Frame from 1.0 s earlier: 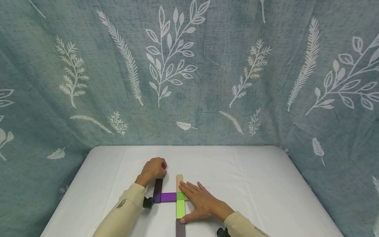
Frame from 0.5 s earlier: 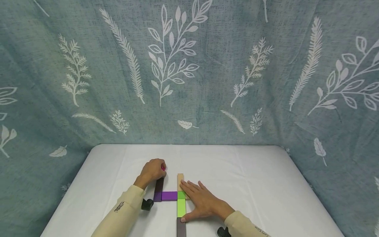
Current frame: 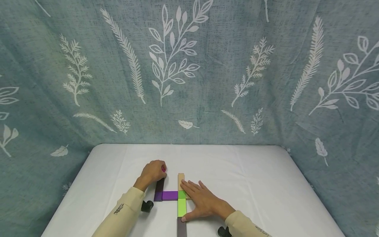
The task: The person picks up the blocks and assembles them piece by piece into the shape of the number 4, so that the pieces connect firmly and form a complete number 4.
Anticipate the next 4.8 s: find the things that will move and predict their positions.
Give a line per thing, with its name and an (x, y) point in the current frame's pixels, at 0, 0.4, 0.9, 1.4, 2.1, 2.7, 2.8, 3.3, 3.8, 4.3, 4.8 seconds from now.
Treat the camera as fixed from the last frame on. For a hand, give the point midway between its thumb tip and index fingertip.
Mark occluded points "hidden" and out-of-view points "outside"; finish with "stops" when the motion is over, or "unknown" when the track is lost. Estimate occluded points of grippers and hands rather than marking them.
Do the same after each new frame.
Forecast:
left hand: (171, 171) (171, 169) (167, 168) (166, 170) (166, 170) (166, 168) (165, 168) (164, 167) (162, 165) (161, 168) (160, 169)

